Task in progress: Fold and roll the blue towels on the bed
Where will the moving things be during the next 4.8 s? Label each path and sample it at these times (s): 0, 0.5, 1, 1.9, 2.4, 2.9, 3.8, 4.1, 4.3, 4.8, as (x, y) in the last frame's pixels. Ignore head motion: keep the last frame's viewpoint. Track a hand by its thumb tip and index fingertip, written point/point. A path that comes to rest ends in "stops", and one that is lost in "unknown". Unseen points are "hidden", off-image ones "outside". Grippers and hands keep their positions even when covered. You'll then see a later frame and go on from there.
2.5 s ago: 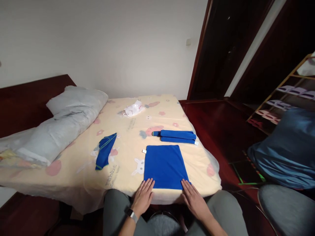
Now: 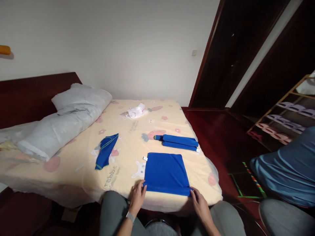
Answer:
left hand: (145, 185)/(145, 181) (146, 187)/(150, 182) (158, 196)/(161, 184) (160, 192)/(161, 178) (162, 175)/(164, 166) (158, 158)/(157, 151) (150, 160)/(150, 152) (137, 202)/(138, 190) (153, 200)/(159, 188) (167, 196)/(169, 182)
right hand: (191, 190)/(189, 187) (191, 189)/(191, 184) (177, 199)/(175, 185) (176, 192)/(175, 179) (167, 178)/(165, 169) (175, 160)/(176, 153) (181, 162)/(182, 154) unknown

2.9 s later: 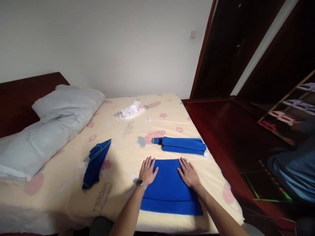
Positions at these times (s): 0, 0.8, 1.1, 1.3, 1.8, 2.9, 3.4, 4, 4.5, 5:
blue towel with white tag: (169, 186) (168, 186) (169, 186) (169, 187) (169, 187) (169, 185) (170, 195) (170, 190) stops
left hand: (157, 167)/(155, 158) (148, 173)/(146, 162) (132, 234)/(131, 219) (152, 231)/(159, 214) (170, 223)/(171, 205) (148, 207)/(152, 198) (143, 218)/(147, 206) (142, 207)/(143, 199) (144, 207)/(143, 200) (154, 219)/(159, 206)
right hand: (178, 168)/(179, 159) (185, 172)/(185, 160) unknown

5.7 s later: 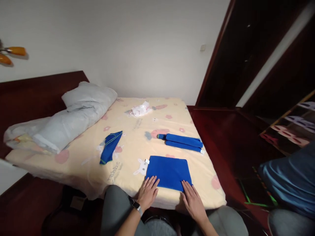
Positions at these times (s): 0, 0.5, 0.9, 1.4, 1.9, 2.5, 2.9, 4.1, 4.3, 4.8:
left hand: (159, 190)/(162, 180) (149, 187)/(158, 178) (149, 188)/(157, 183) (150, 182)/(148, 176) (149, 175)/(149, 175) (148, 178)/(148, 174) (148, 178)/(149, 174) (154, 184)/(160, 173) (152, 182)/(158, 174) (152, 173)/(153, 168)
right hand: (182, 195)/(181, 183) (186, 193)/(183, 185) (192, 195)/(190, 188) (194, 192)/(194, 189) (194, 188)/(193, 186) (194, 188)/(193, 187) (193, 187)/(194, 184) (187, 189)/(183, 179) (187, 187)/(184, 179) (189, 178)/(187, 176)

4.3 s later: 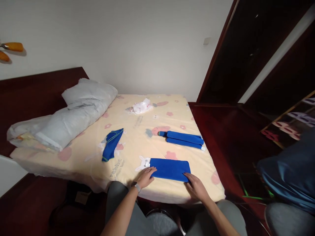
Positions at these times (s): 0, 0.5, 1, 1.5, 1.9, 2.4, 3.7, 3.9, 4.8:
blue towel with white tag: (169, 169) (169, 166) (169, 166) (169, 167) (169, 164) (170, 162) (184, 146) stops
left hand: (152, 177)/(158, 169) (152, 168)/(153, 164) (151, 162)/(149, 165) (151, 164)/(152, 160) (150, 165)/(155, 160) (152, 160)/(153, 157) (168, 141)/(167, 140) (168, 141)/(168, 140) (148, 158)/(149, 151)
right hand: (186, 181)/(183, 173) (188, 173)/(186, 171) (187, 170)/(187, 170) (185, 173)/(186, 168) (187, 173)/(185, 166) (187, 166)/(187, 164) (201, 146)/(203, 149) (201, 147)/(203, 149) (181, 146)/(176, 133)

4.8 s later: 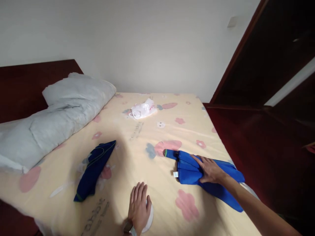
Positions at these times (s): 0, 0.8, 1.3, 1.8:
right hand: (200, 180)/(190, 155) (199, 175)/(190, 155) (196, 174)/(190, 155) (195, 173)/(191, 156)

